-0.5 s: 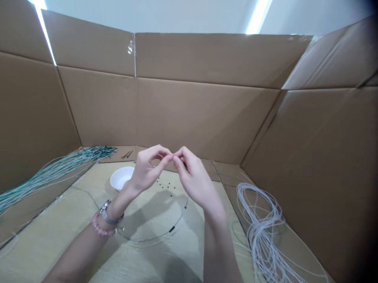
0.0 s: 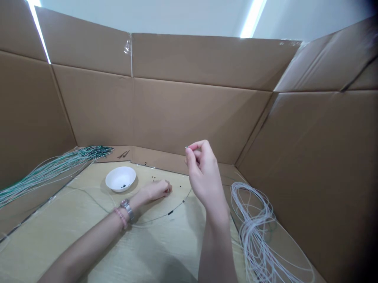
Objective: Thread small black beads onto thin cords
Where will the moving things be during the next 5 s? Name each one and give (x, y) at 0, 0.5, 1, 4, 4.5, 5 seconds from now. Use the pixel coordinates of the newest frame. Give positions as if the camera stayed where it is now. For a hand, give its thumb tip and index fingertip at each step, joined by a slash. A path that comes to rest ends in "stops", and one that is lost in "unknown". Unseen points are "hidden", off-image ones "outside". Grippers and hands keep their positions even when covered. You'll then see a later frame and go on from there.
green and white cord pair with beads: (170, 212) (168, 210) (145, 236) hidden hidden outside
small black bead: (183, 201) (175, 203) hidden hidden hidden hidden
left hand: (166, 195)/(169, 197) (176, 170)/(175, 172) (157, 156)/(155, 153) (132, 185)/(129, 184) (133, 183)/(130, 183) (140, 152)/(140, 154)
right hand: (189, 148)/(189, 153) (184, 149)/(183, 153) (161, 166)/(158, 167) unknown

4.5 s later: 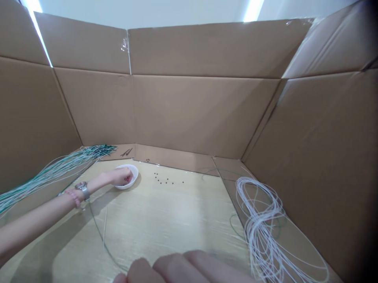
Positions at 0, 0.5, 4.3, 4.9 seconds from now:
green and white cord pair with beads: hidden (146, 282) hidden (146, 247)
left hand: (135, 180)/(133, 180) (140, 148)/(140, 150) (133, 174)/(134, 173) (155, 155)/(150, 152)

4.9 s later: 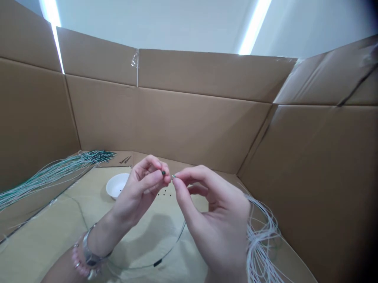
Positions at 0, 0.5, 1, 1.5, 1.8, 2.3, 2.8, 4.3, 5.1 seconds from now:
green and white cord pair with beads: (158, 263) (147, 254) (144, 251) (144, 250) (141, 246) (140, 250) (137, 254) (151, 251) outside
small black bead: (164, 173) (160, 175) (160, 176) (159, 178) (156, 173) (157, 175) (157, 176) (163, 180) (166, 268)
left hand: (165, 171)/(160, 167) (162, 171)/(152, 168) (161, 172)/(151, 170) (158, 176)/(154, 172) (154, 171)/(147, 169) (153, 176)/(146, 175) (154, 176)/(145, 175) (145, 166)/(136, 169) (168, 193)/(166, 192)
right hand: (176, 179)/(174, 183) (166, 182)/(162, 181) (167, 179)/(161, 180) (164, 182)/(159, 185) (166, 178)/(159, 180) (169, 179)/(157, 182) (166, 182)/(158, 187) (167, 186)/(165, 171) (172, 194)/(173, 201)

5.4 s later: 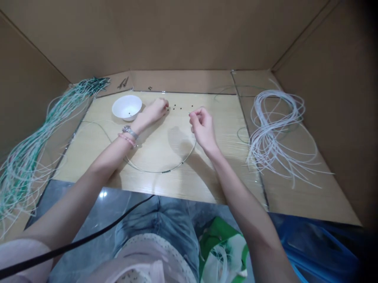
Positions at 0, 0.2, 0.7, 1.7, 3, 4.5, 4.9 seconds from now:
green and white cord pair with beads: (166, 171) (165, 172) (163, 177) (152, 190) (151, 189) stops
small black bead: (182, 163) (181, 164) (180, 170) (169, 183) (167, 183) stops
left hand: (166, 111)/(168, 108) (167, 109)/(171, 108) (174, 116)/(174, 117) (169, 134)/(167, 133) (170, 142)/(167, 137) stops
right hand: (190, 112)/(191, 117) (190, 114)/(191, 119) (186, 122)/(189, 126) (170, 139)/(172, 142) stops

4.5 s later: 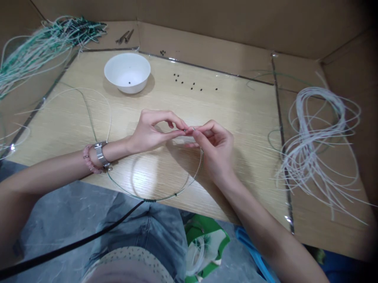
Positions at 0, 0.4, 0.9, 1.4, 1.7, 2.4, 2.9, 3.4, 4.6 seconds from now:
green and white cord pair with beads: (150, 200) (150, 201) (151, 201) (159, 204) (166, 202) (165, 202) (163, 203) stops
small black bead: (175, 194) (176, 195) (176, 195) (186, 196) (192, 194) (192, 195) (191, 196) (190, 193) (188, 196)
small black bead: (186, 130) (186, 131) (183, 122) hidden hidden hidden hidden hidden hidden
small black bead: hidden hidden hidden hidden hidden hidden hidden (198, 108) (200, 131)
left hand: (186, 135)/(186, 131) (186, 134)/(186, 130) (187, 123)/(186, 118) (166, 40)/(160, 37) (160, 48)/(163, 47) (130, 76)/(134, 76) (128, 84)/(131, 88) (197, 105)/(194, 99) (201, 133)/(199, 127)
right hand: (191, 129)/(195, 134) (190, 129)/(195, 135) (189, 128)/(193, 135) (197, 127)/(201, 136) (204, 126)/(207, 134) (207, 125)/(209, 132) (208, 125)/(211, 132) (209, 127)/(208, 130) (202, 135)/(204, 140)

